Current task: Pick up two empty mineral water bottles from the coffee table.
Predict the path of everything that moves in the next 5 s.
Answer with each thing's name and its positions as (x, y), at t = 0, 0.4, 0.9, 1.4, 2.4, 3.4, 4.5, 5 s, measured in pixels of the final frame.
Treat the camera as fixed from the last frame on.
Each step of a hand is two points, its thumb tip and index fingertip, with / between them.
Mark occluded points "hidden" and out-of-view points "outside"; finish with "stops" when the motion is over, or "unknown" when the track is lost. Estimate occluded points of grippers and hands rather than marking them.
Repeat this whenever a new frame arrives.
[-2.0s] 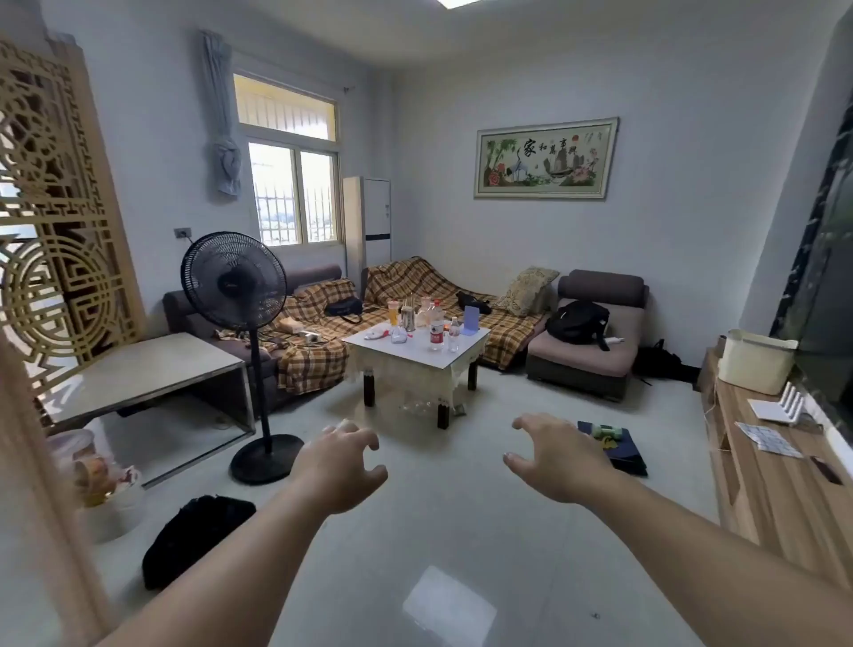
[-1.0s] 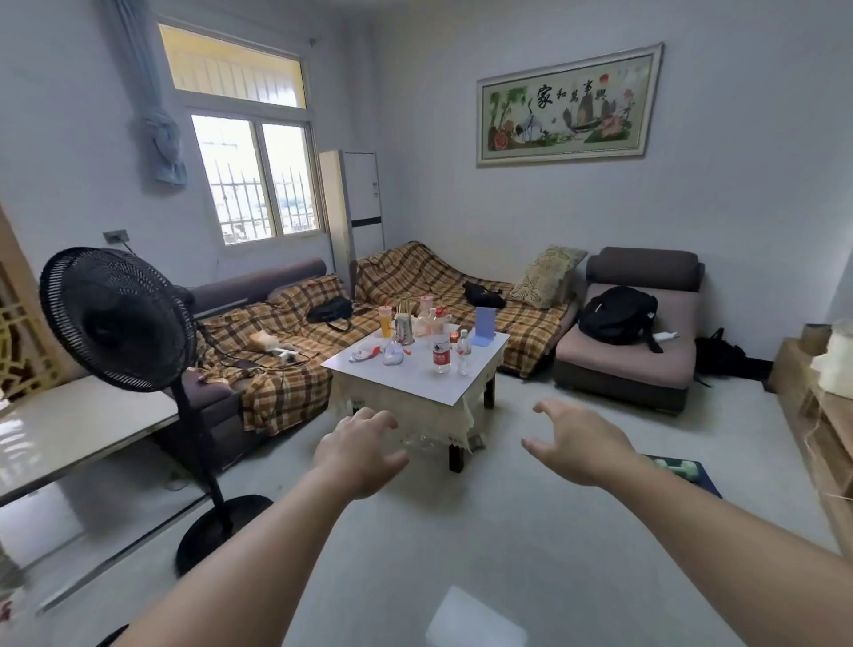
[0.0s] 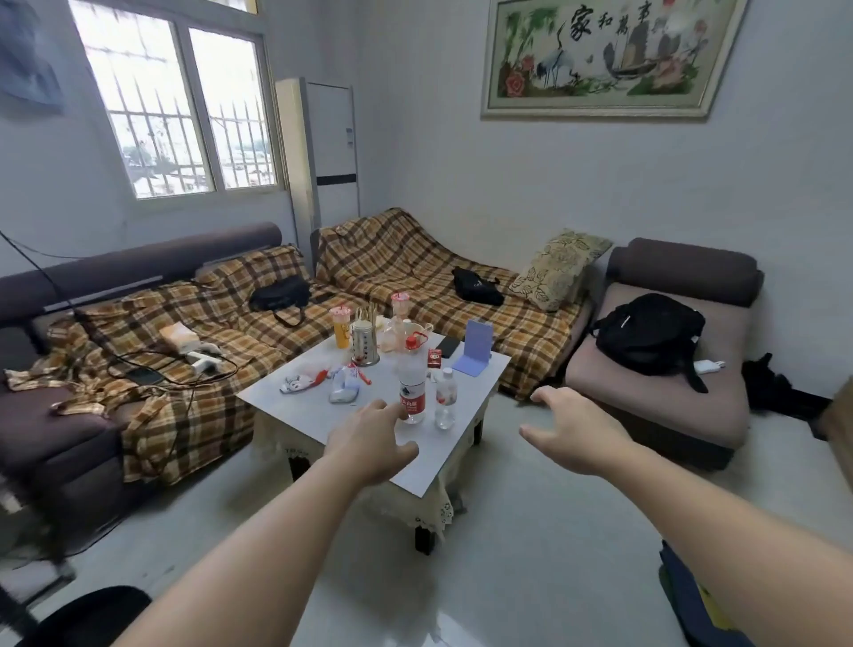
small water bottle with red label and white cap: (445, 400) (445, 400) (445, 400) (445, 400) (445, 400) (445, 400) (443, 395) (437, 372)
small clear unlabeled bottle with white cap: (396, 341) (396, 341) (396, 341) (396, 341) (403, 357) (439, 357) (435, 374) (433, 356)
left hand: (419, 440)/(409, 410) (476, 365)/(465, 355) (466, 317)/(455, 311) (441, 309)/(429, 307) (428, 332)/(416, 334) (449, 347)/(436, 350) (446, 371)/(438, 374) (444, 345)/(434, 349)
right hand: (518, 424)/(529, 393) (538, 343)/(538, 327) (495, 304)/(494, 293) (452, 294)/(449, 288) (415, 327)/(405, 329) (445, 325)/(438, 325) (442, 341)/(435, 344) (447, 323)/(438, 327)

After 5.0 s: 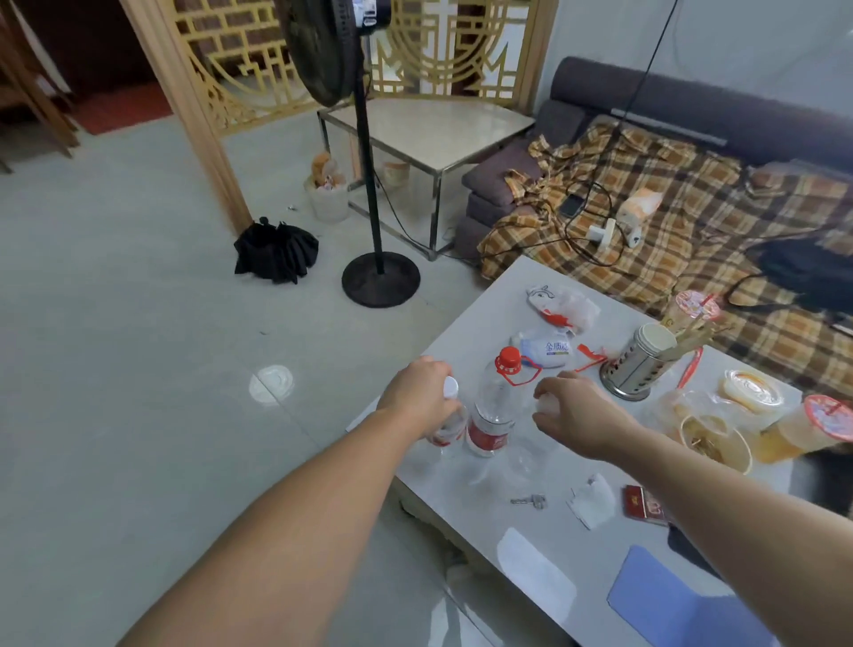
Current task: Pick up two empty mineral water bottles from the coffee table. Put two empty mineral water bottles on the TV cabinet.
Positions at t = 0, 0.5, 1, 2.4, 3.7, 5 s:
small water bottle with red label and white cap: (449, 416) (325, 466) outside hidden hidden outside
small clear unlabeled bottle with white cap: (536, 438) (424, 439) outside hidden hidden outside
left hand: (456, 396)/(447, 379) (318, 456)/(293, 449) outside unknown
right hand: (539, 415)/(535, 400) (413, 418)/(406, 399) outside unknown

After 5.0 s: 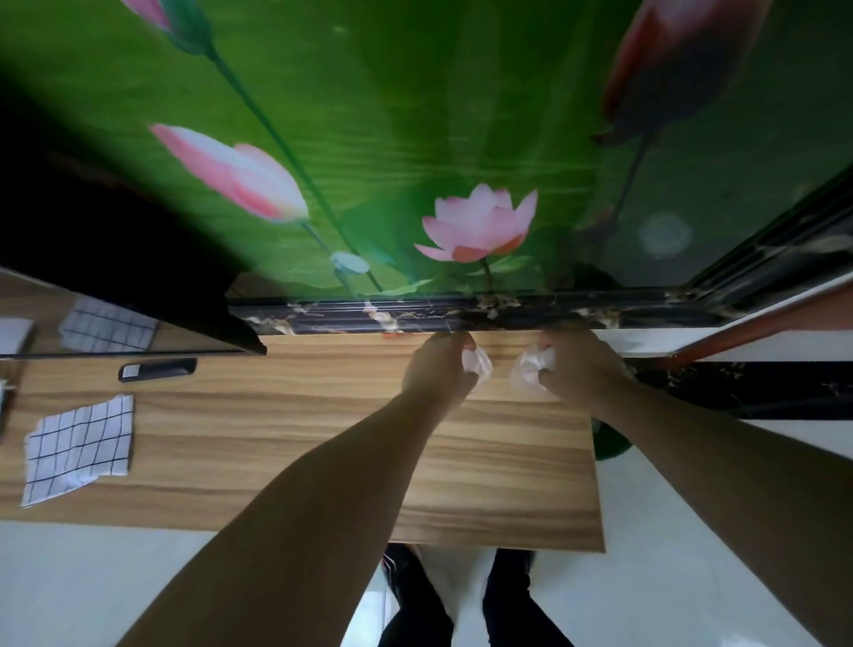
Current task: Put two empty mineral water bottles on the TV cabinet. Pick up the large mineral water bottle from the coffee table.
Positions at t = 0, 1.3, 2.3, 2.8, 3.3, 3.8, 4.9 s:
small water bottle with red label and white cap: (477, 364) (495, 353) (490, 357) (490, 357) (490, 357) hidden hidden
small clear unlabeled bottle with white cap: (530, 370) (543, 353) (555, 373) (555, 373) hidden hidden hidden
left hand: (470, 372)/(472, 347) (486, 352)/(501, 321) (413, 347)/(429, 260) (138, 540)/(102, 374) unknown
right hand: (541, 369)/(538, 346) (559, 354)/(547, 323) (599, 325)/(625, 241) (393, 356)/(414, 175) unknown

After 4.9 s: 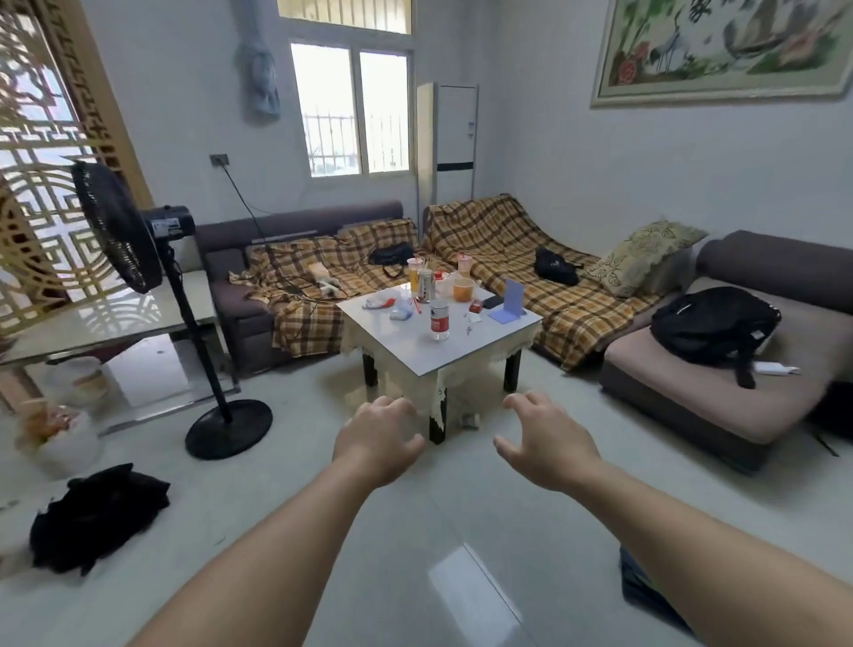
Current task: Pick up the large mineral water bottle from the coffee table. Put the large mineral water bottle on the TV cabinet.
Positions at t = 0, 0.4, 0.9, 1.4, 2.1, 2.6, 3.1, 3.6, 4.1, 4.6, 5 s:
large water bottle with red cap and handle: (439, 311) (439, 311) (439, 311) (439, 311) (439, 311) (439, 311) (441, 311) (446, 304) (457, 263) (438, 271) (414, 316)
left hand: (419, 429)/(415, 406) (385, 385)/(384, 369) (393, 302)/(391, 295) (389, 262)/(389, 258) (412, 258)/(415, 256) (427, 273)/(435, 273) (426, 293)/(443, 291) (431, 291)/(444, 283) (436, 257)/(450, 246) (414, 258)/(436, 248) (389, 293)/(414, 287)
right hand: (495, 432)/(506, 407) (441, 374)/(455, 356) (429, 296)/(438, 284) (412, 265)/(422, 256) (431, 259)/(441, 257) (441, 267)/(449, 269) (433, 272)/(442, 276) (440, 262)/(445, 265) (442, 215)/(447, 220) (430, 212)/(426, 219) (411, 247)/(403, 257)

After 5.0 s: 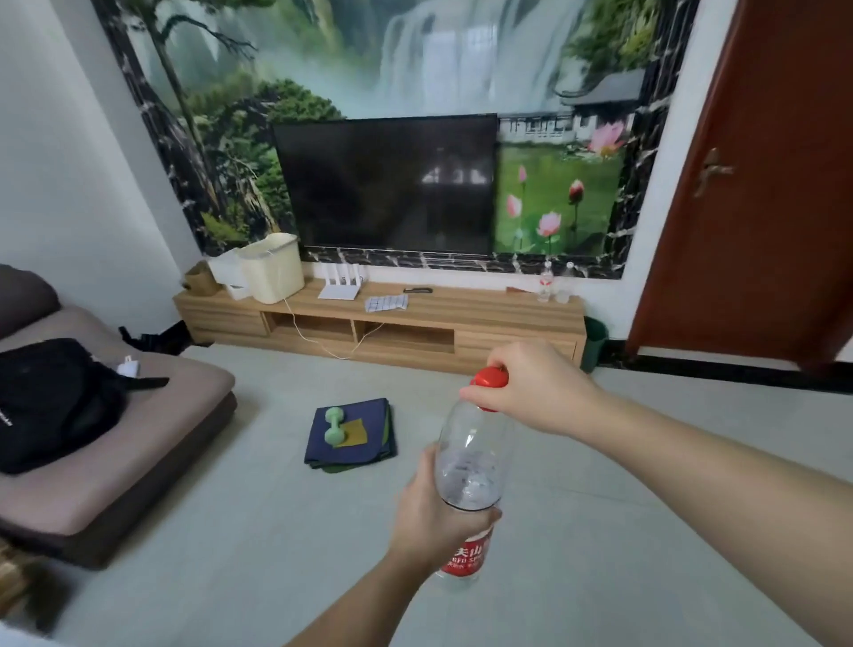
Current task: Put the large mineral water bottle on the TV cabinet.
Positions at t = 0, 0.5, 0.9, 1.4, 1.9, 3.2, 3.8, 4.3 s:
large water bottle with red cap and handle: (472, 478) (556, 393) (548, 315) (543, 271) (547, 247) (519, 265) (521, 273) (522, 274)
left hand: (498, 514)/(458, 453) (585, 405)/(543, 361) (564, 318)/(541, 293) (556, 271)/(539, 249) (559, 242)/(543, 230) (526, 256)/(518, 253) (528, 265)/(517, 261) (527, 266)/(518, 260)
right hand: (461, 389)/(497, 393) (567, 303)/(594, 311) (552, 246)/(569, 249) (549, 216)/(559, 214) (551, 197)/(557, 199) (520, 241)/(521, 241) (522, 249)/(523, 249) (523, 250)/(524, 248)

